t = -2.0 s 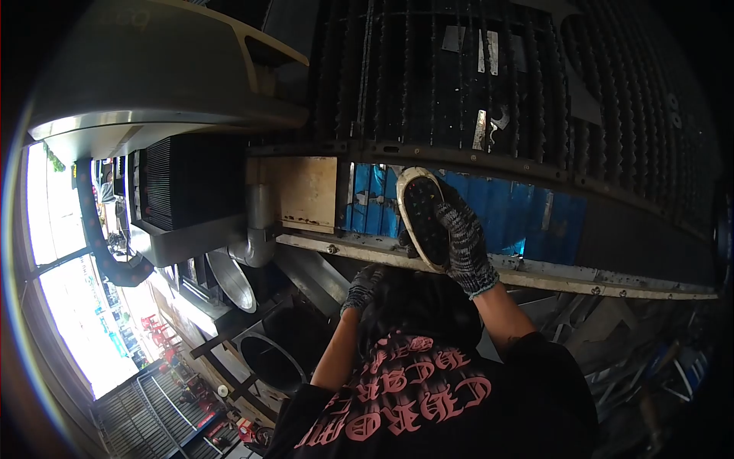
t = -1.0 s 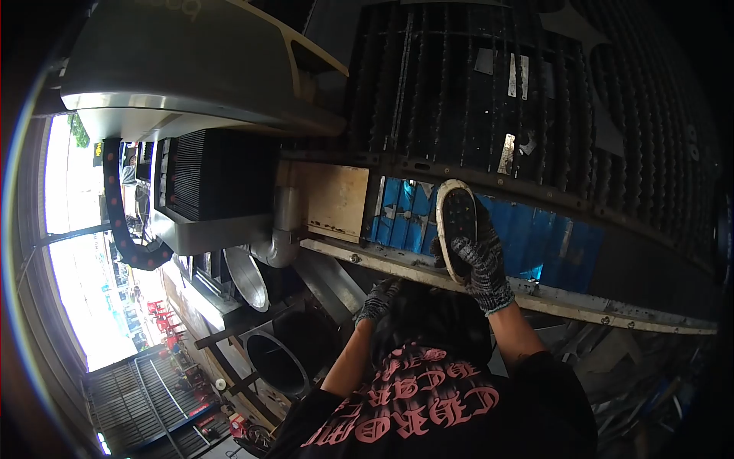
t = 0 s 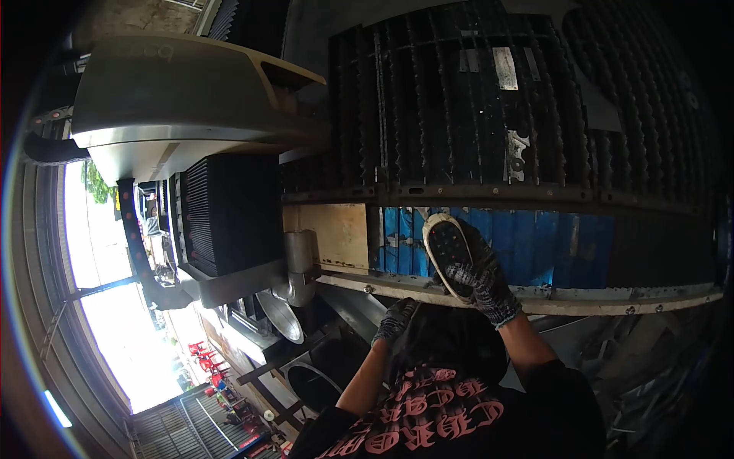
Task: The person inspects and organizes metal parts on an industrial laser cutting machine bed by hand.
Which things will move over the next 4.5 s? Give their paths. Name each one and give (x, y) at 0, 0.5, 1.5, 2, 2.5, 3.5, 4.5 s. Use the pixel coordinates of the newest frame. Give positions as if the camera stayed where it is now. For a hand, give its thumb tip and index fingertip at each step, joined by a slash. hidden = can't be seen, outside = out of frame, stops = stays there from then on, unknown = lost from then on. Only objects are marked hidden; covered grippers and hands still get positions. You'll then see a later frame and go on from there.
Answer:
black and white remote control: (448, 255) (481, 249) (458, 272) (485, 290) (488, 289) (480, 304) (484, 289)
left hand: (413, 304)/(411, 301) (427, 287)/(423, 281) (416, 304)/(416, 298) (408, 311)/(410, 304) (415, 300)/(416, 295) (405, 309)/(405, 307) (402, 303)/(404, 298)
right hand: (443, 259)/(450, 223) (474, 253)/(482, 218) (447, 272)/(448, 251) (481, 301)/(481, 284) (480, 294)/(491, 277) (466, 298)/(475, 290) (486, 286)/(480, 272)

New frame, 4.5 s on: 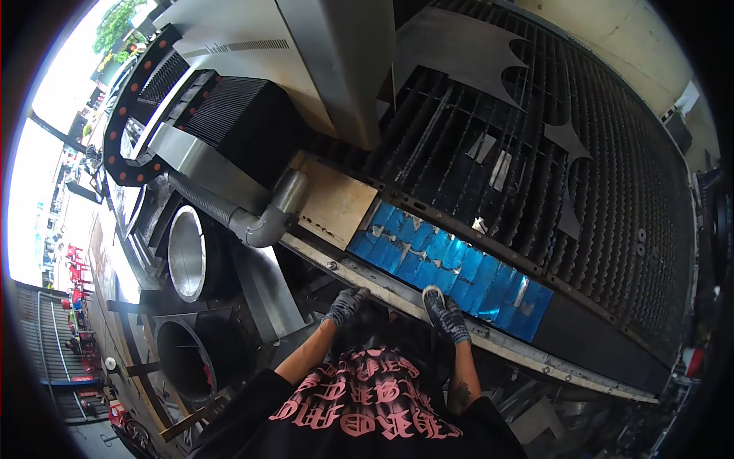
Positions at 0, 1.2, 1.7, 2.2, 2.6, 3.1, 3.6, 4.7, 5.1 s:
black and white remote control: (436, 308) (429, 279) (424, 283) (421, 285) (404, 293) (350, 351) (347, 406) outside outside
left hand: (367, 291)/(363, 289) (427, 275)/(428, 251) (422, 277)/(419, 253) (418, 279)/(417, 257) (399, 287)/(398, 268) (331, 336)/(340, 318) (300, 349)/(304, 348) (502, 403)/(498, 401) (539, 441)/(535, 436)
right hand: (439, 305)/(438, 293) (423, 298)/(443, 257) (432, 282)/(436, 258) (430, 287)/(436, 261) (411, 293)/(415, 268) (353, 349)/(353, 326) (349, 408)/(353, 391) outside outside

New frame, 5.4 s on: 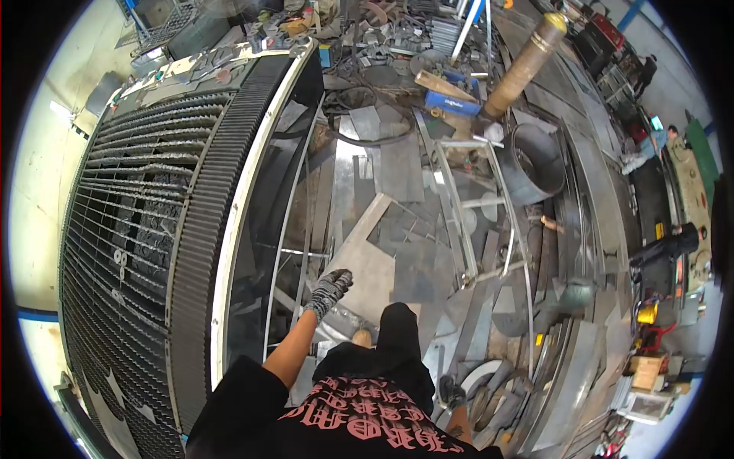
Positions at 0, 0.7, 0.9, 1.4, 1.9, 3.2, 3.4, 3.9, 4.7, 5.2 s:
black and white remote control: (446, 389) (440, 110) (426, 89) (346, 39) (294, 17) (143, 69) (128, 74) (115, 96) stops
left hand: (349, 274)/(351, 274) (332, 143)/(333, 151) (335, 97)/(335, 105) (325, 25)/(325, 31) (260, 37)/(262, 39) (138, 73)/(139, 71) (123, 77)/(124, 77) (111, 98)/(113, 101) stops
right hand: (452, 380)/(444, 376) (439, 104)/(437, 107) (425, 87)/(425, 90) (388, 35)/(387, 38) (295, 14)/(291, 16) (165, 56)/(165, 57) (158, 58)/(159, 59) (121, 76)/(122, 76) (74, 119)/(72, 121) (75, 118)/(73, 120)

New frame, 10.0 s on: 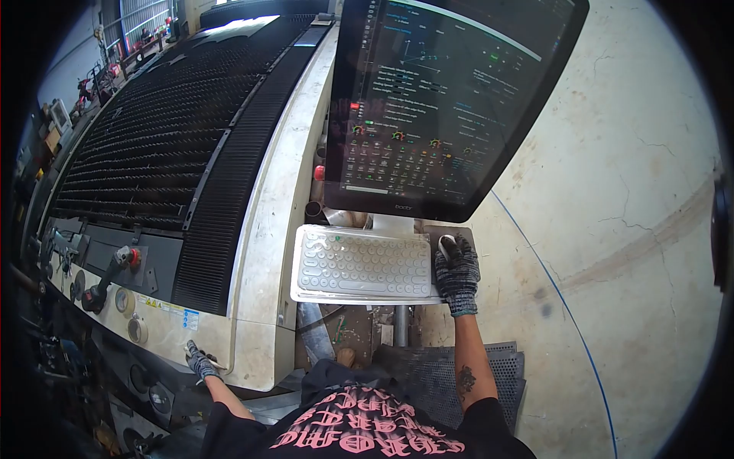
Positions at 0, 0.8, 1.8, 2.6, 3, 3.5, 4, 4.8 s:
black and white remote control: (198, 353) (201, 359) (343, 411) (322, 437) (273, 452) (204, 451) (182, 446) (109, 423)
white computer mouse: (448, 249) (447, 249) (447, 253) (449, 254) (448, 257) (443, 269) (443, 269) hidden
left hand: (189, 340)/(194, 348) (190, 345)/(198, 351) (347, 431)/(317, 384) (331, 453)/(306, 410) outside/(260, 429) (184, 450)/(198, 437) (168, 447)/(177, 436) (108, 412)/(108, 417)
right hand: (440, 256)/(448, 240) (438, 257)/(444, 239) (439, 253)/(445, 239) (439, 255)/(446, 240) (446, 253)/(462, 237) (350, 392)/(356, 390) (251, 403)/(262, 403) (105, 361)/(108, 357)

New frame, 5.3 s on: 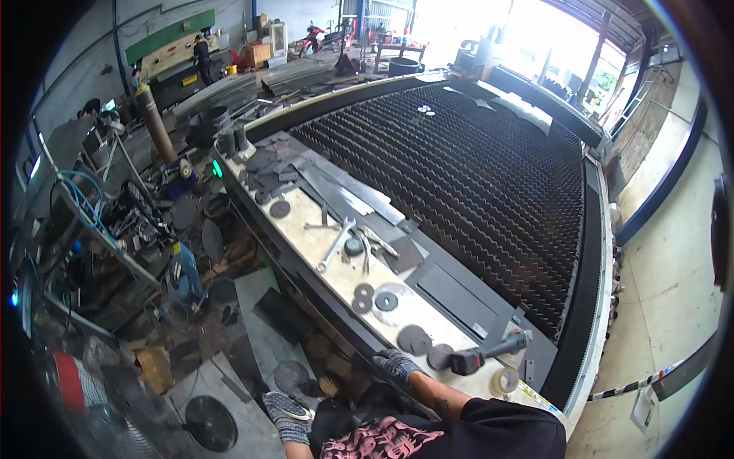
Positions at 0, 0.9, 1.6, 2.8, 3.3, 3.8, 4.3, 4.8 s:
black and white remote control: (288, 406) (290, 257) (305, 242) (306, 241) (289, 249) (219, 213) (185, 182) (192, 126)
left hand: (269, 400)/(282, 392) (294, 240)/(296, 248) (313, 232)/(312, 238) (314, 232)/(312, 237) (296, 241)/(299, 245) (224, 207)/(226, 213) (186, 175)/(193, 175) (190, 125)/(195, 127)
right hand: (375, 359)/(377, 355) (380, 323)/(391, 342) (381, 328)/(386, 346) (381, 327)/(390, 347) (382, 330)/(391, 347) (279, 279)/(288, 282) (203, 164)/(209, 168) (193, 119)/(195, 123)

